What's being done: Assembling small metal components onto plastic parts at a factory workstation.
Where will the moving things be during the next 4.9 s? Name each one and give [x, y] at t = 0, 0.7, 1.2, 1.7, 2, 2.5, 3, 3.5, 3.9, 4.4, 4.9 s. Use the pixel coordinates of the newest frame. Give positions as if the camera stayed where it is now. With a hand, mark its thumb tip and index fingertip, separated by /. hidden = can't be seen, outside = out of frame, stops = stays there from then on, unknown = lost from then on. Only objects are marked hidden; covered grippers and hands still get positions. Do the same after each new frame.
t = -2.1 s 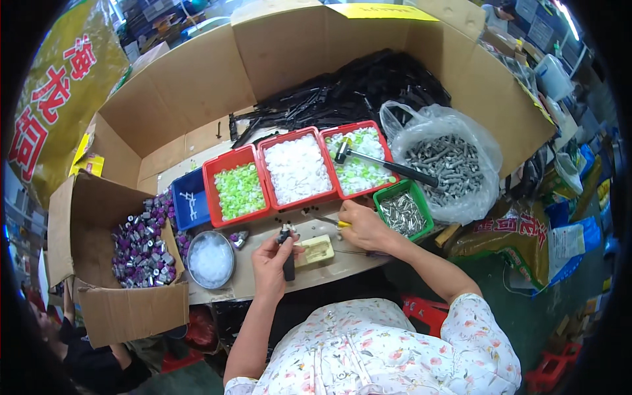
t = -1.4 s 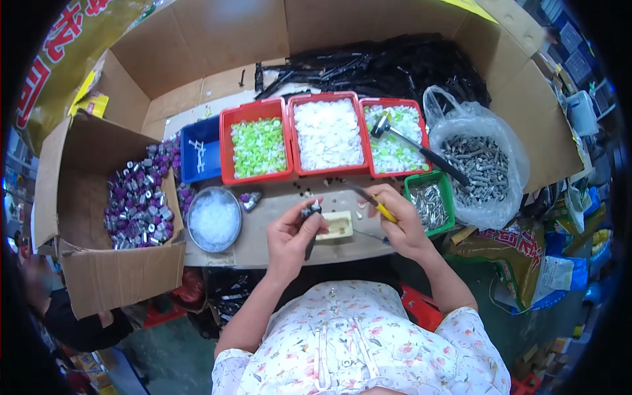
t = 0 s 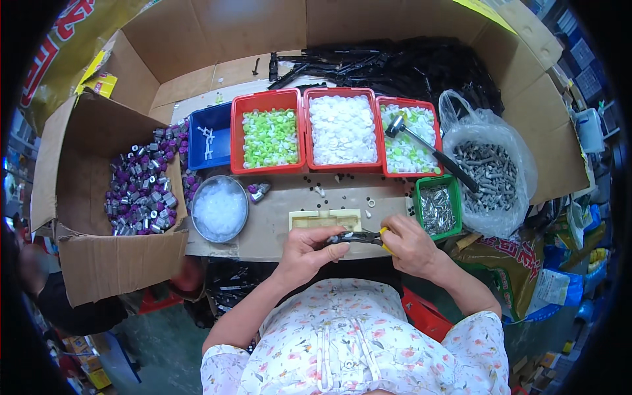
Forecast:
yellow-handled pliers: [373, 237] [379, 242] [375, 241] [373, 235] [369, 232] [376, 230] [376, 244] [395, 213] [393, 210] [391, 204] [385, 191]
black plastic assembly with metal tip: [331, 240] [335, 247] [340, 248] [325, 238] [321, 233] [328, 239] [319, 246] [228, 281] hidden hidden hidden
left hand: [345, 245]/[347, 230] [346, 247]/[356, 244] [336, 264]/[350, 251] [342, 258]/[342, 230] [340, 249]/[339, 226] [344, 247]/[345, 225] [330, 257]/[328, 237] [234, 286]/[228, 279] [253, 288]/[233, 283] [232, 300]/[221, 303] [220, 294]/[202, 291]
right hand: [392, 244]/[388, 239] [390, 250]/[391, 245] [389, 246]/[391, 241] [390, 240]/[388, 232] [386, 245]/[384, 235] [394, 240]/[389, 229] [398, 248]/[400, 244] [413, 225]/[404, 214] [416, 222]/[401, 209] [414, 210]/[398, 195] [404, 208]/[397, 189]

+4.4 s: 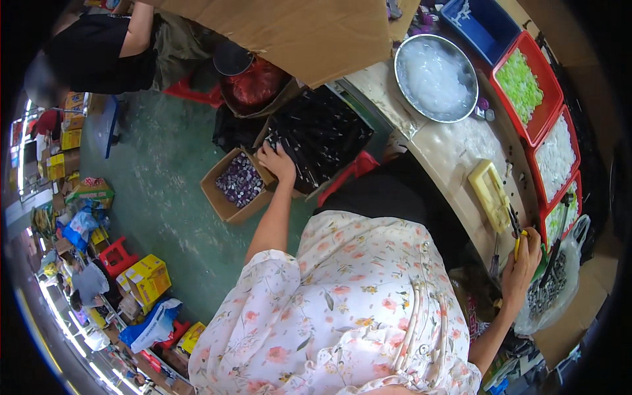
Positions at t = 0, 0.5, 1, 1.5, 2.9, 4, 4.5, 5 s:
yellow-handled pliers: [516, 233] [517, 217] [527, 208] stops
long black plastic part: hidden hidden hidden [530, 68] [525, 1] [539, 23] [571, 38] [565, 31]
left hand: [280, 146]/[267, 140] [296, 138]/[279, 120] [550, 50]/[547, 44] [523, 54]/[521, 46] outside [528, 12]/[527, 8] [557, 29]/[555, 25] [552, 30]/[548, 19]
right hand: [518, 254]/[524, 234] [509, 241]/[521, 225] [573, 142]/[575, 139] [546, 91]/[548, 88] [551, 118]/[553, 115] [586, 140]/[591, 138] [554, 99]/[554, 93] [560, 82]/[559, 76]

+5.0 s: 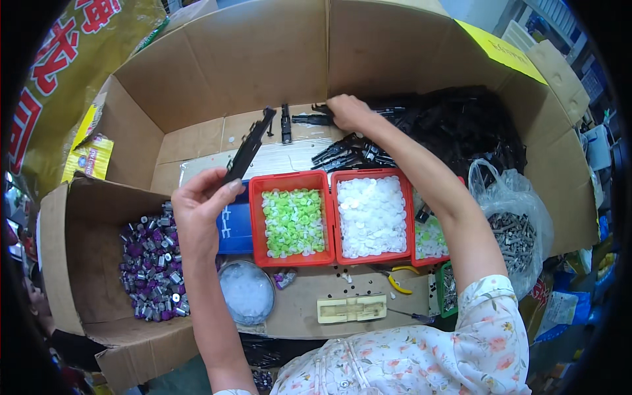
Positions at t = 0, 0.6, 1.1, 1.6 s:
long black plastic part: [249, 148] [262, 240] [328, 286] [335, 295]
black plastic housing pieces: hidden [366, 117] [382, 234] [371, 240]
left hand: [236, 185]/[230, 171] [249, 269]/[241, 258] [305, 300]/[305, 292] [309, 307]/[310, 301]
right hand: [339, 118]/[335, 112] [376, 123]/[364, 110] [380, 241]/[380, 218] [365, 145]/[359, 136]

